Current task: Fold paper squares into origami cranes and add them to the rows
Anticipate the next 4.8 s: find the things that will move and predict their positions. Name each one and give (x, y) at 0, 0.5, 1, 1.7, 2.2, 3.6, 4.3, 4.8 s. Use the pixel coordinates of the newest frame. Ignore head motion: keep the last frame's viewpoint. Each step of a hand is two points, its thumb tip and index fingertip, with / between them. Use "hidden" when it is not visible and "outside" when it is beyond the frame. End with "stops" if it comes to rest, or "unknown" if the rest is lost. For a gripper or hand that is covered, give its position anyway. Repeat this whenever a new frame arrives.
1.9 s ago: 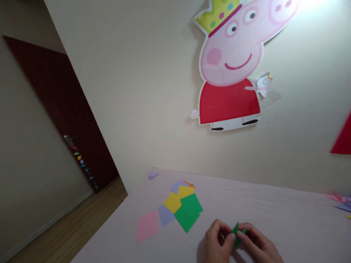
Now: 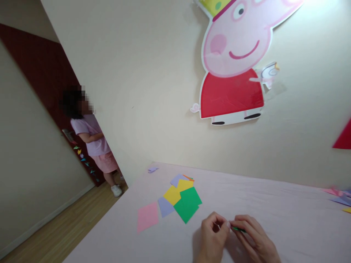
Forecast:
green paper crane: (236, 229) (238, 231) (239, 232) (244, 229) (243, 223) (231, 223) (231, 224) (235, 224)
left hand: (229, 223)/(227, 230) (232, 224)/(229, 229) (232, 227)/(229, 229) (232, 230)/(233, 233) (238, 236)/(237, 233) (227, 216)/(225, 226) (228, 218)/(226, 228) (236, 226)/(229, 231)
right hand: (236, 232)/(232, 228) (235, 231)/(231, 230) (235, 231)/(231, 231) (234, 224)/(235, 231) (235, 222)/(237, 230) (238, 226)/(233, 224) (234, 227)/(233, 225) (237, 223)/(241, 221)

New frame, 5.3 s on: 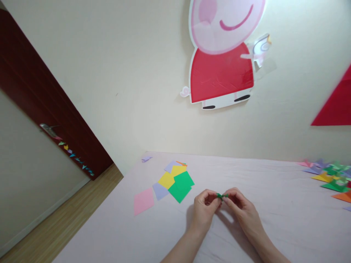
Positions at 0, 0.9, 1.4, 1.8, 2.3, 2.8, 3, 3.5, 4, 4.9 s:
green paper crane: (220, 197) (220, 195) (221, 201) (222, 204) (224, 202) (222, 201) (219, 198) (222, 197) (218, 194) (222, 198)
left hand: (222, 199)/(219, 199) (220, 200)/(210, 195) (226, 207)/(224, 212) (226, 210)/(222, 216) (224, 203)/(220, 215) (227, 207)/(220, 213) (225, 203)/(220, 210) (221, 195)/(222, 209) (217, 192)/(219, 203) (221, 201)/(222, 204)
right hand: (223, 197)/(223, 199) (220, 198)/(222, 193) (223, 199)/(225, 206) (224, 199)/(228, 206) (225, 196)/(226, 203) (225, 195)/(226, 201) (225, 195)/(227, 201) (228, 193)/(228, 202) (224, 199)/(221, 200) (226, 200)/(224, 204)

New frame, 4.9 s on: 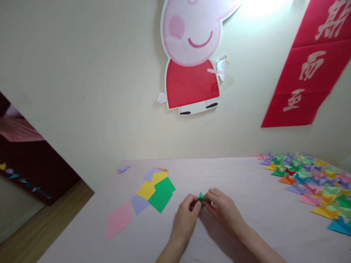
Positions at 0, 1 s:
green paper crane: (201, 199) (251, 156)
right hand: (204, 200)/(203, 205) (257, 155)/(257, 158)

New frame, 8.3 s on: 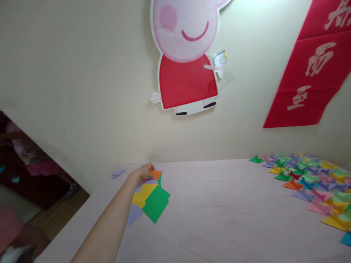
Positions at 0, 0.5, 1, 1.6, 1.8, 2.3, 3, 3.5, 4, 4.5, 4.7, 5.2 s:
orange paper square: (156, 175) (155, 174) (173, 168) (217, 231) (214, 229) (211, 226) (211, 223) (211, 223) (213, 222) (214, 225) (211, 223) (216, 252)
left hand: (155, 171)/(154, 169) (156, 170)/(155, 169) (169, 176)/(172, 174) (211, 257)/(217, 237) outside/(209, 237) (209, 262)/(210, 234) (214, 259)/(212, 232) (217, 258)/(212, 233) (214, 257)/(208, 234) (202, 258)/(200, 236) (197, 260)/(196, 228) outside/(210, 237)

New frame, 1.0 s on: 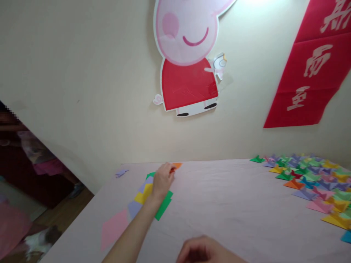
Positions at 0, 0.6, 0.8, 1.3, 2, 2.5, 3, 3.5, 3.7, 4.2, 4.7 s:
orange paper square: (175, 167) (219, 227) (216, 225) (213, 222) (213, 220) (213, 219) (214, 219) (216, 221) (213, 219) (217, 246) (213, 240)
left hand: (172, 174)/(174, 172) (213, 251)/(219, 232) (206, 257)/(211, 233) (211, 257)/(212, 230) (216, 253)/(214, 228) (219, 253)/(214, 229) (216, 251)/(210, 230) (204, 252)/(202, 231) (200, 254)/(198, 223) outside/(212, 232) outside/(210, 240)
right hand: (192, 258)/(187, 251) (232, 234)/(230, 240) (229, 236)/(229, 241) (218, 215)/(218, 218) (217, 213)/(216, 216) (216, 212)/(217, 217) (216, 223)/(215, 214) (239, 215)/(231, 210) (225, 222)/(219, 213) (218, 232)/(217, 241) (227, 247)/(226, 257)

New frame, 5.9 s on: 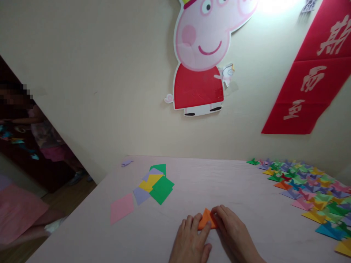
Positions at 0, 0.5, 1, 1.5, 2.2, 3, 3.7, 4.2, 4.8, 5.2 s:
orange paper square: (207, 220) (208, 220) (209, 218) (209, 219) (206, 222) (210, 242) (210, 227) (207, 222) stops
left hand: (210, 246)/(210, 222) (210, 249)/(212, 226) (211, 248)/(210, 226) (208, 247)/(203, 228) (194, 250)/(195, 215) outside/(193, 219) (207, 255)/(208, 223) (205, 249)/(212, 233) (199, 247)/(212, 231) (201, 246)/(212, 231)
right hand: (216, 215)/(212, 218) (213, 212)/(211, 218) (214, 212)/(210, 216) (217, 221)/(212, 210) (218, 227)/(209, 215) (227, 245)/(205, 226) (222, 233)/(222, 239) (214, 215)/(215, 220) stops

